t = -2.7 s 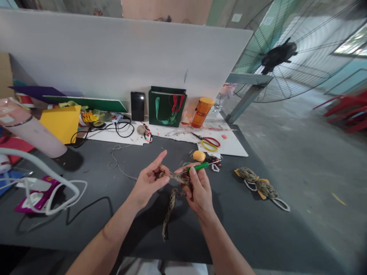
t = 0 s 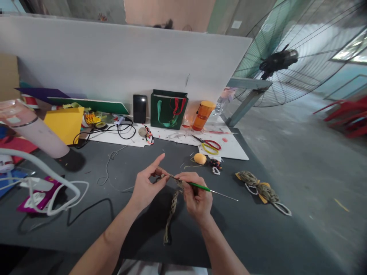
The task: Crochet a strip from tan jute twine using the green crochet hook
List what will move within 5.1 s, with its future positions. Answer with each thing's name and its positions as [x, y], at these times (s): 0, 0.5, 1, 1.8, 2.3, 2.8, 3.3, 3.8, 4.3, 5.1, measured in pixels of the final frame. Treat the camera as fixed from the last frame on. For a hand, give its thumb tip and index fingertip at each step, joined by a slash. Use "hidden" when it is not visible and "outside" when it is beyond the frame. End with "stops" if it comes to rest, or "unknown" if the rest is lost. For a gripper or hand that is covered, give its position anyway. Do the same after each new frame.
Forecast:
green crochet hook: [198, 186] [195, 183] [195, 187] [186, 187] [186, 187] [198, 179] [200, 175] [194, 176] [189, 188] [192, 177]
left hand: [168, 177]/[165, 154] [168, 176]/[166, 156] [169, 173]/[161, 153] [166, 174]/[156, 150] [171, 174]/[164, 158] [171, 175]/[168, 162] [171, 177]/[169, 158] [173, 178]/[170, 157] [175, 179]/[171, 158] [175, 184]/[175, 163]
right hand: [183, 181]/[180, 181] [182, 179]/[175, 179] [181, 179]/[176, 177] [177, 180]/[173, 176] [176, 180]/[173, 178] [190, 177]/[185, 176] [193, 174]/[188, 175] [185, 175]/[182, 175] [178, 180]/[177, 181] [184, 175]/[181, 176]

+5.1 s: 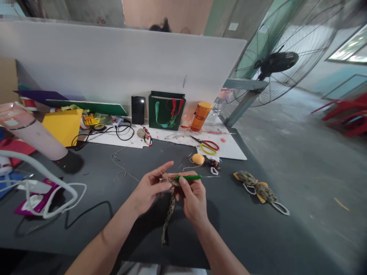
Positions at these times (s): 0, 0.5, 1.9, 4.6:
green crochet hook: [189, 178] [189, 187] [188, 175] [170, 168]
tan crocheted jute twine strip: [172, 200] [172, 200] [172, 203] [162, 181]
left hand: [173, 185]/[173, 164] [172, 180]/[170, 161] [172, 178]/[169, 157] [155, 170]/[154, 148]
right hand: [181, 175]/[179, 177] [176, 181]/[174, 181] [179, 174]/[177, 175] [185, 177]/[187, 160]

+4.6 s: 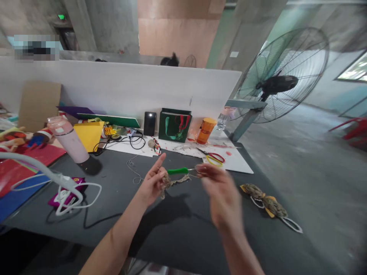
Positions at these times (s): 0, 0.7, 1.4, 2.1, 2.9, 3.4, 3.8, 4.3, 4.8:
green crochet hook: [178, 171] [193, 180] [195, 181] [199, 180] [189, 192] [202, 177] [195, 181] [197, 184] [202, 176]
tan crocheted jute twine strip: [172, 183] [180, 190] [181, 190] [180, 190] [180, 191] [177, 190] [179, 193] [175, 192] [175, 192]
left hand: [166, 172]/[165, 154] [175, 177]/[172, 159] [178, 179]/[171, 158] [177, 180]/[174, 165] [178, 180]/[174, 164] [176, 180]/[179, 169] [181, 183]/[178, 167] [176, 180]/[173, 164] [177, 181]/[179, 167]
right hand: [191, 178]/[193, 164] [180, 177]/[177, 177] [183, 177]/[182, 177] [188, 177]/[185, 179] [179, 184]/[175, 183] [194, 175]/[190, 178] [183, 178]/[179, 179] [186, 181]/[181, 179] [194, 176]/[189, 177]

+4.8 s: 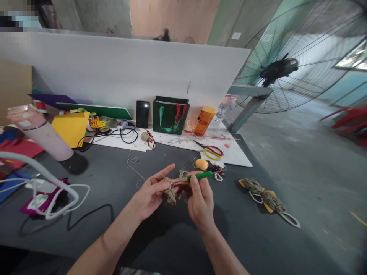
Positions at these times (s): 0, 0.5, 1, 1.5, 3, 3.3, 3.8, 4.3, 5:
green crochet hook: [200, 176] [187, 200] [201, 179] [196, 177] [201, 180] [201, 183] [203, 187] [196, 179] [192, 181]
left hand: [171, 183]/[174, 166] [172, 181]/[168, 161] [171, 183]/[171, 165] [176, 191]/[171, 163] [171, 184]/[174, 167] [171, 184]/[173, 167] [170, 185]/[173, 166] [173, 189]/[176, 166] [173, 188]/[174, 164]
right hand: [191, 176]/[185, 177] [175, 189]/[170, 187] [193, 177]/[188, 178] [187, 177]/[182, 177] [191, 178]/[188, 180] [191, 181]/[187, 181] [191, 186]/[186, 184] [187, 179]/[182, 181] [184, 179]/[180, 180]

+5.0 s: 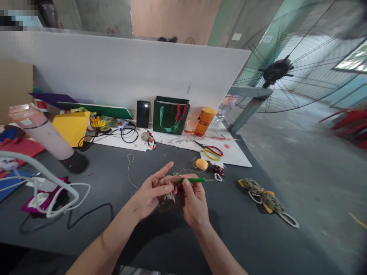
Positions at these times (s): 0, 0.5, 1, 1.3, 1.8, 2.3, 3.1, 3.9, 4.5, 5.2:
green crochet hook: [193, 180] [196, 180] [196, 181] [200, 187] [201, 191] [195, 189] [191, 187] [195, 183] [197, 179] [201, 176]
tan crocheted jute twine strip: [167, 199] [166, 194] [165, 194] [165, 194] [165, 195] [168, 195] [172, 196] [172, 193] [174, 191] [176, 191]
left hand: [173, 187]/[174, 164] [176, 187]/[173, 162] [173, 181]/[170, 162] [171, 180]/[170, 162] [172, 180]/[171, 162] [173, 183]/[168, 158] [175, 183]/[159, 154] [175, 188]/[168, 158] [175, 186]/[169, 159] [172, 185]/[169, 161]
right hand: [184, 179]/[180, 179] [186, 178]/[182, 178] [187, 178]/[182, 179] [190, 181]/[184, 179] [191, 186]/[184, 183] [182, 185]/[177, 182] [178, 181]/[174, 180] [180, 179]/[180, 179] [187, 176]/[185, 179] [192, 174]/[188, 179]

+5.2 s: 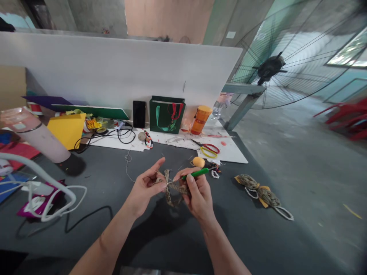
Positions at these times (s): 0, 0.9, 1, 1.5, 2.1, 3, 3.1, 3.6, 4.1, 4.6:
green crochet hook: [196, 173] [184, 193] [181, 195] [195, 187] [190, 178] [191, 183] [194, 181] [194, 175] [181, 199] [194, 182]
tan crocheted jute twine strip: [172, 189] [170, 189] [169, 189] [166, 190] [165, 190] [164, 186] [164, 186] [169, 191] [161, 191] [164, 189]
left hand: [168, 184]/[165, 160] [169, 181]/[160, 156] [168, 180]/[159, 155] [167, 179]/[160, 159] [168, 183]/[165, 158] [169, 182]/[166, 161] [169, 182]/[166, 161] [167, 185]/[172, 167] [169, 180]/[165, 161] [168, 185]/[169, 164]
right hand: [187, 172]/[184, 178] [174, 186]/[167, 184] [174, 186]/[165, 184] [182, 183]/[176, 179] [180, 175]/[178, 177] [180, 179]/[175, 180] [183, 179]/[178, 180] [187, 175]/[181, 178] [171, 188]/[165, 185] [184, 181]/[177, 180]

